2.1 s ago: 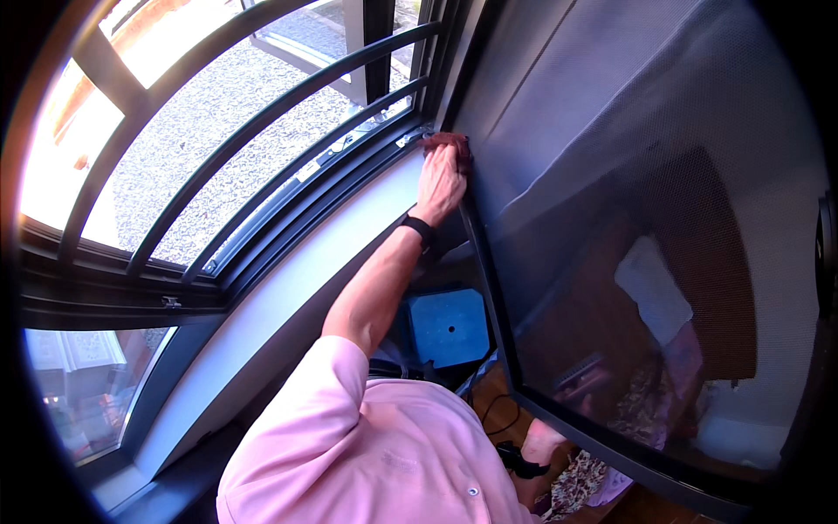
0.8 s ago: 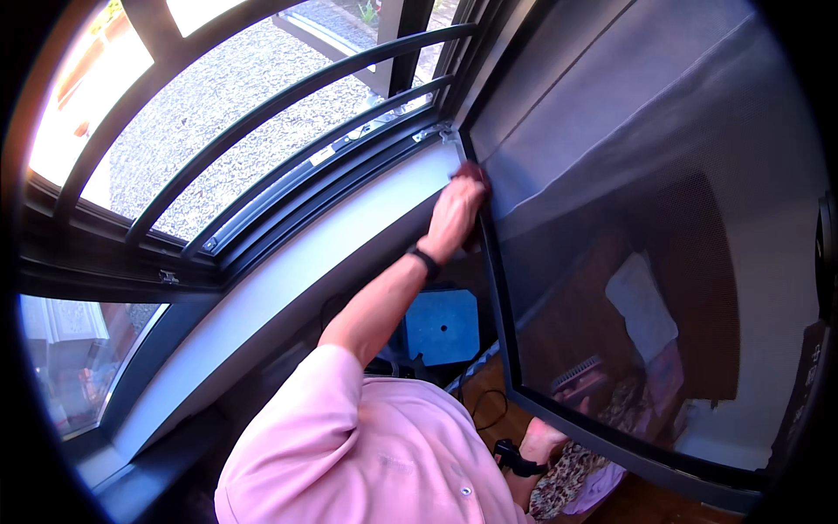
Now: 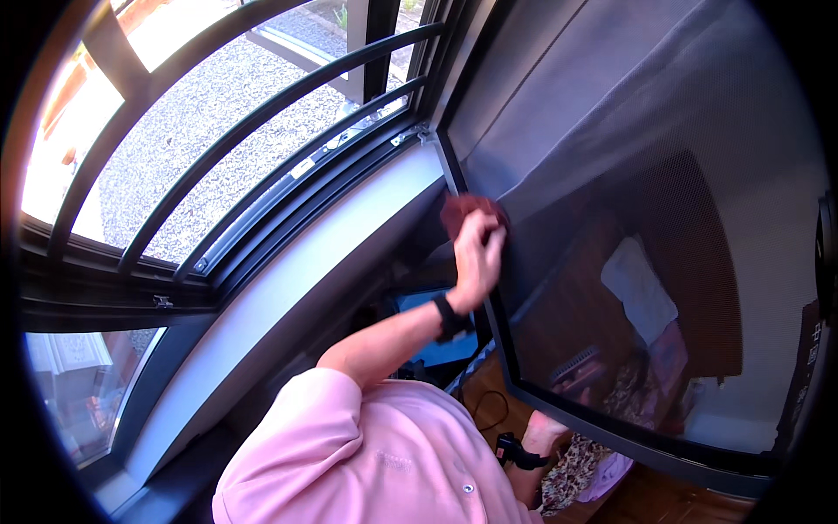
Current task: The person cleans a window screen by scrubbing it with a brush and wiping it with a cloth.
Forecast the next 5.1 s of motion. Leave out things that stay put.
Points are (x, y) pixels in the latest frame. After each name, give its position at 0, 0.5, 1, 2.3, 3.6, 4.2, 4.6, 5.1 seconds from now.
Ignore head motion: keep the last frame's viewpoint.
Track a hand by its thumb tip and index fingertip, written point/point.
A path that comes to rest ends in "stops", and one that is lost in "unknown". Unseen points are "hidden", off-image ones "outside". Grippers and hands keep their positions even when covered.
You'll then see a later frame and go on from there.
dark red cloth: (471, 215) (476, 207) (439, 124) (447, 168) (473, 213) (473, 224) (448, 157) (497, 293)
dark-framed mesh window screen: (628, 238) (634, 226) (632, 223) (633, 232) (632, 231) (635, 228) (638, 232) (630, 221)
left hand: (497, 224)/(491, 218) (501, 226)/(496, 219) (446, 127)/(445, 124) (456, 198)/(460, 177) (498, 227)/(490, 204) (507, 242)/(499, 222) (469, 151)/(471, 148) (495, 321)/(507, 291)

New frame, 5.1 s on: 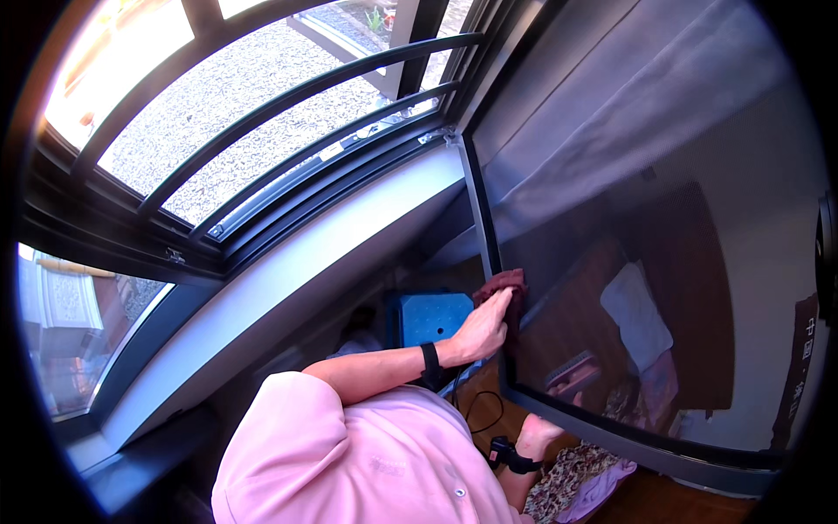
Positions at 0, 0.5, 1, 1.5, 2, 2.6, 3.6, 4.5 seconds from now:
dark red cloth: (504, 293) (474, 181) (486, 213) (469, 150) (499, 242) (472, 134) (537, 136) (455, 283)
pink and white scrub brush: (572, 375) (573, 374) (577, 376) (577, 382) (575, 380) (567, 377) (566, 377) (601, 492)
dark-framed mesh window screen: (635, 238) (639, 250) (640, 233) (646, 241) (647, 240) (655, 217) (662, 215) (644, 237)
left hand: (500, 321)/(514, 293) (470, 213)/(484, 188) (475, 232)/(490, 208) (475, 174)/(482, 157) (525, 263)/(520, 233) (500, 146)/(488, 130) (569, 172)/(564, 134) (464, 246)/(464, 248)
right hand: (569, 403)/(577, 387) (577, 404)/(578, 388) (577, 406)/(582, 387) (582, 404)/(581, 386) (581, 405)/(581, 386) (572, 411)/(574, 387) (572, 402)/(575, 381) (599, 507)/(608, 498)

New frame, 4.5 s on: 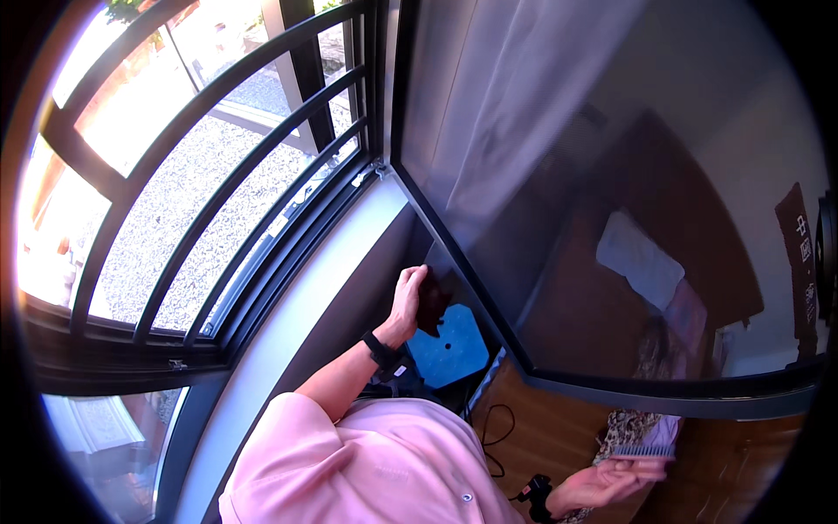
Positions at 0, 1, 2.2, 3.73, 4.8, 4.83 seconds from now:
dark red cloth: (431, 304) (447, 294) (446, 289) (448, 285) (444, 299) (441, 300)
pink and white scrub brush: (638, 458) (504, 181) (516, 166) (519, 227) (475, 263) (470, 261)
dark-framed mesh window screen: (602, 190) (625, 151) (629, 148) (638, 155) (640, 147) (640, 147)
left hand: (426, 268)/(429, 268) (457, 255)/(460, 259) (459, 250)/(457, 260) (463, 250)/(460, 257) (466, 258)/(468, 245) (473, 262)/(472, 245)
right hand: (638, 475)/(648, 462) (487, 196)/(511, 158) (488, 182)/(518, 135) (499, 236)/(536, 231) (469, 280)/(485, 262) (464, 283)/(479, 264)

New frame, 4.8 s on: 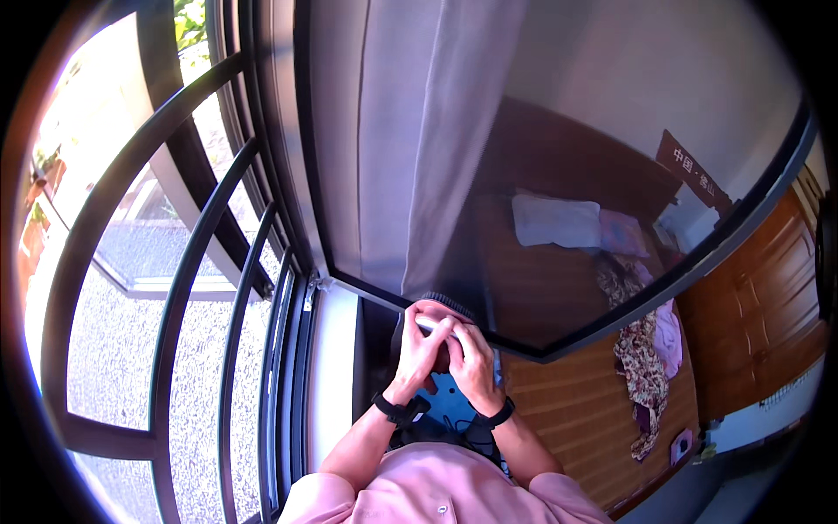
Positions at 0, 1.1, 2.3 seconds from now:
dark red cloth: (436, 360) (384, 316) hidden
pink and white scrub brush: (440, 318) (416, 249) (396, 296)
dark-framed mesh window screen: (521, 160) (508, 143) (509, 162)
left hand: (442, 318)/(431, 305) (429, 257)/(388, 224) (413, 295)/(381, 281)
right hand: (448, 337)/(451, 318) (631, 292)/(655, 281) (628, 289)/(651, 273)

